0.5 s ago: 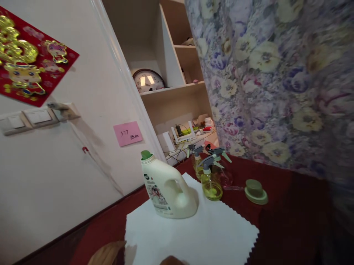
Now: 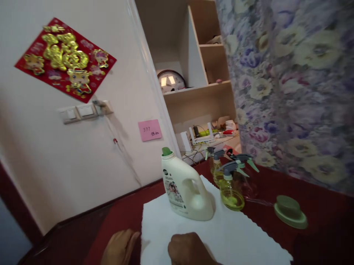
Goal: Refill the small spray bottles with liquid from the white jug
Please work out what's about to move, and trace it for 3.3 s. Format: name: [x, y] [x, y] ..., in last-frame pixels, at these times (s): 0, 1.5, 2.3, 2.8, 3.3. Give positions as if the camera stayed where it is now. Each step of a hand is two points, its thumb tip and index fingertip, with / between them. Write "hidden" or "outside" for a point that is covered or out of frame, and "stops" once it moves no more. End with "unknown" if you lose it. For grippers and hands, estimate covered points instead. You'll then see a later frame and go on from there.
right hand: [169, 258]/[173, 263] [196, 223]/[206, 244] [226, 197]/[234, 182] unknown

